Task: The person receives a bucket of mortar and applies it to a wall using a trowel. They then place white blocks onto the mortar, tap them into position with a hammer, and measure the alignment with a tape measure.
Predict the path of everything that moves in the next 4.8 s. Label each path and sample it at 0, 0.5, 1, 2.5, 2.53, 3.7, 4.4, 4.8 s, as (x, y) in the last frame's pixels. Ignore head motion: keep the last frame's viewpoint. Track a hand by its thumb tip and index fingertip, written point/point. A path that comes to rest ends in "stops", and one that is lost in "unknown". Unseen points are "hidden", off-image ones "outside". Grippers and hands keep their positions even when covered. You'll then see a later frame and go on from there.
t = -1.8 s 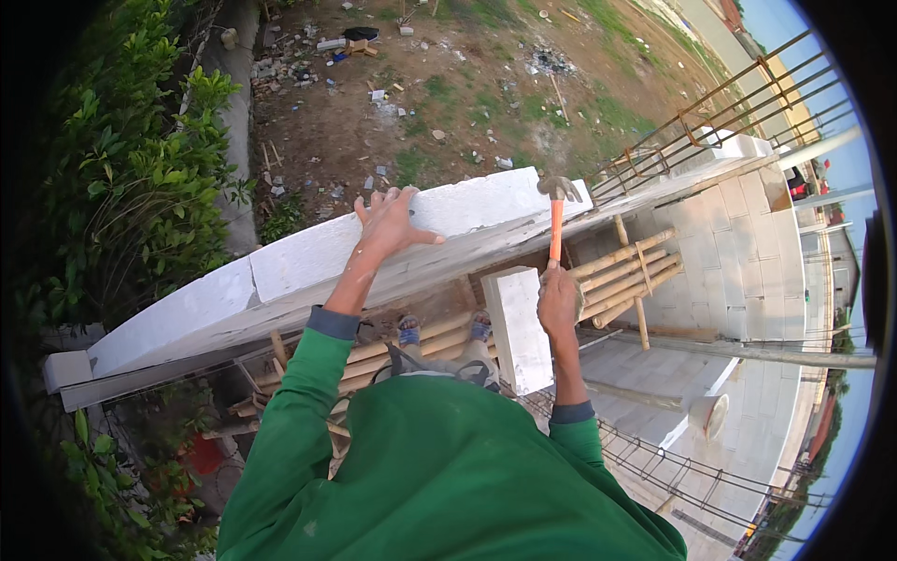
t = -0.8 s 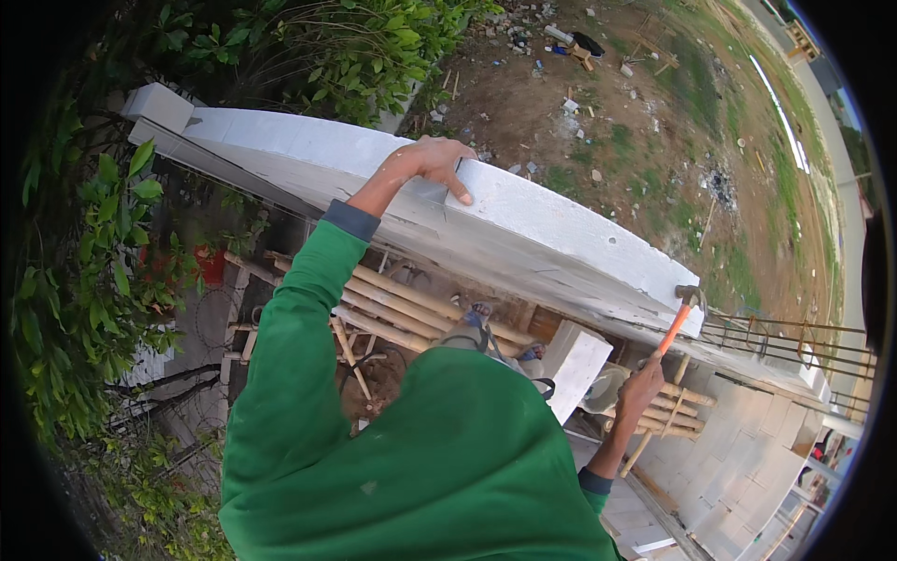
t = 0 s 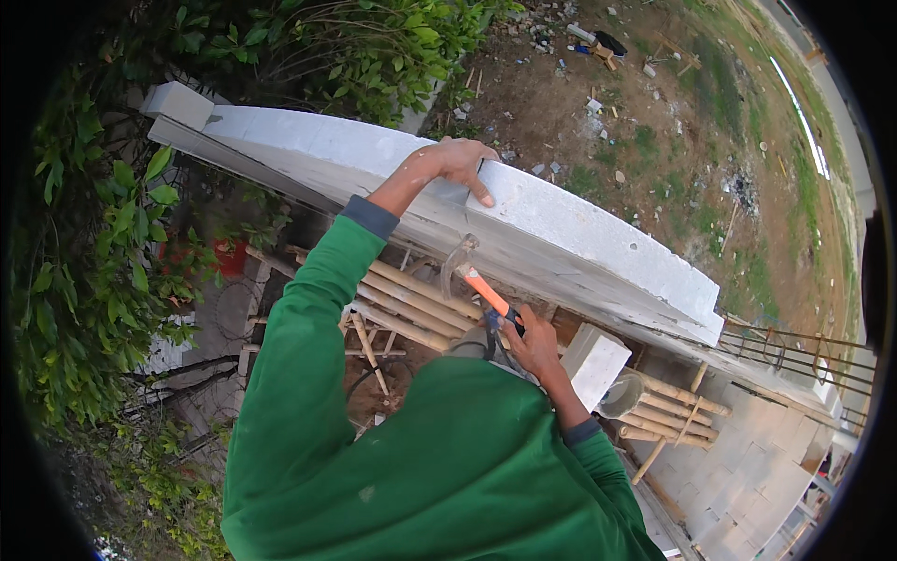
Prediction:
claw hammer with orange handle: (486, 290) (471, 260) (478, 266) (648, 310) (650, 312) (602, 391) (607, 389) (604, 376)
left hand: (483, 208)/(490, 170) (481, 208)/(489, 169) (481, 209)/(489, 168) (454, 188)/(476, 156) (452, 187)/(476, 157) (652, 233)/(642, 214) (641, 239)/(633, 221) (665, 253)/(668, 230)
right hand: (505, 320)/(518, 320) (488, 282)/(503, 277) (497, 288)/(511, 286) (620, 330)/(603, 343) (620, 333)/(604, 345) (582, 393)/(577, 400) (577, 408)/(577, 407) (600, 404)/(597, 404)

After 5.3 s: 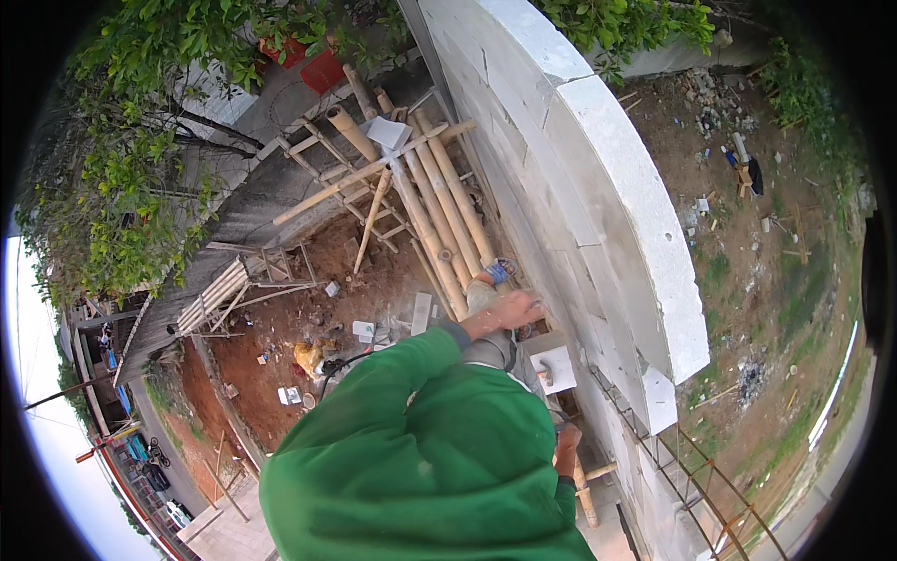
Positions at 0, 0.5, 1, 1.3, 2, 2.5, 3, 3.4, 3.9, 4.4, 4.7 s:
tape measure with yellow blade: (444, 255) (444, 255) (444, 255) (447, 251) (511, 282) (544, 326) (541, 286) (575, 269) (594, 276) (604, 268) (606, 271)
left hand: (537, 312)/(535, 304) (434, 289)/(429, 289) (444, 272)/(434, 276) (449, 255)/(435, 256) (508, 299)/(515, 281) (527, 338)/(545, 322) (531, 296)/(533, 283) (569, 275)/(571, 264) (594, 282)/(592, 273) (606, 281)/(605, 272) (606, 281)/(606, 272)
right hand: (553, 420)/(552, 420) (572, 373)/(572, 375) (535, 318)/(543, 311) (537, 315)/(549, 309) (529, 314)/(531, 315) (550, 334)/(546, 333) (601, 444)/(601, 440) (620, 394)/(615, 391) (637, 391)/(632, 389) stops

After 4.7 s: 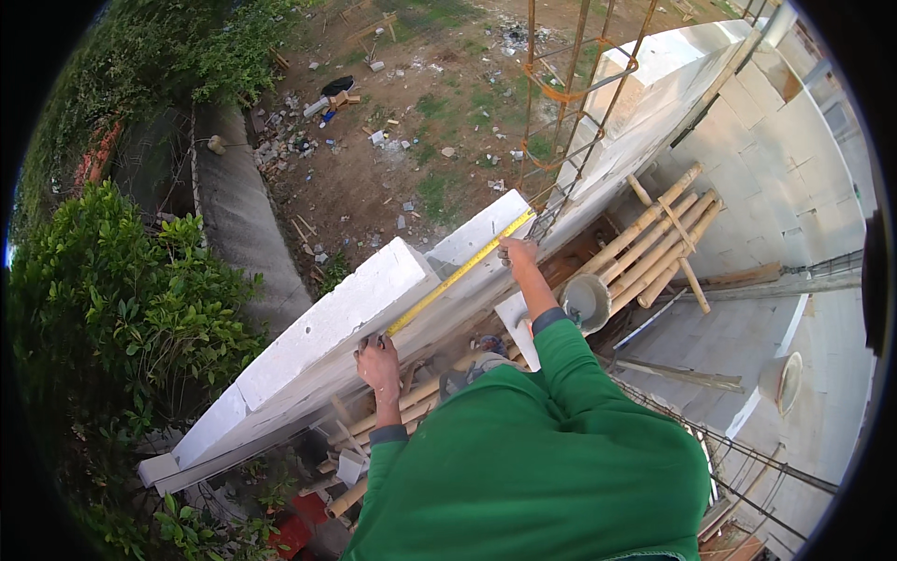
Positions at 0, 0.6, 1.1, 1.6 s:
tape measure with yellow blade: (376, 341) (375, 343) (409, 354) hidden
left hand: (385, 338)/(379, 337) (387, 338)/(381, 337) (424, 345)/(397, 336) (444, 376)/(443, 381)
right hand: (498, 236)/(501, 241) (499, 234)/(500, 237) (510, 242)/(509, 245) (501, 313)/(507, 309)

